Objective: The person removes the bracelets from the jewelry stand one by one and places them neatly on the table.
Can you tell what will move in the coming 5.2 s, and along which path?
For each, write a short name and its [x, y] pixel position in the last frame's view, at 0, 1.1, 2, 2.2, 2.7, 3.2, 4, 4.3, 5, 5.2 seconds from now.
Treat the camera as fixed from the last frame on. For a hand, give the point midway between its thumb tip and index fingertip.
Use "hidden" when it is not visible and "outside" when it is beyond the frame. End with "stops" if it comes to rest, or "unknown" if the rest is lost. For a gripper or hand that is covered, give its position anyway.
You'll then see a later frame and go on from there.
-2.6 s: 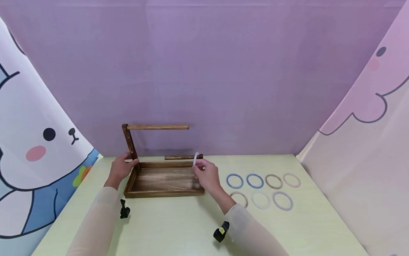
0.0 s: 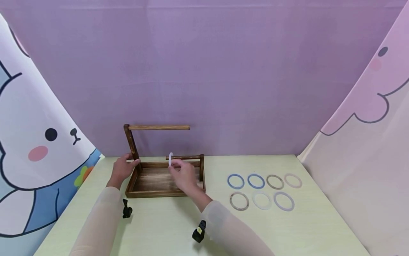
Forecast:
white translucent bracelet: [170, 160] [163, 168] [179, 176] [182, 178] [193, 183] [205, 185] [231, 186] [241, 189] [265, 190] [273, 189]
right hand: [166, 166] [160, 174] [177, 181] [180, 184] [193, 188] [205, 190] [231, 192] [241, 193] [265, 193] [272, 192]

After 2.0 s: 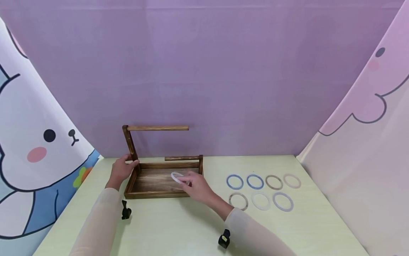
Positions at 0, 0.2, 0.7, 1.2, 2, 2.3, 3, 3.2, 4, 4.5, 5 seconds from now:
white translucent bracelet: [178, 177] [181, 179] [192, 184] [204, 186] [230, 186] [240, 190] [264, 191] [272, 189] [296, 198] [299, 200] [300, 201]
right hand: [176, 182] [179, 184] [192, 189] [204, 191] [230, 192] [240, 193] [264, 193] [271, 193] [295, 201] [298, 204] [299, 207]

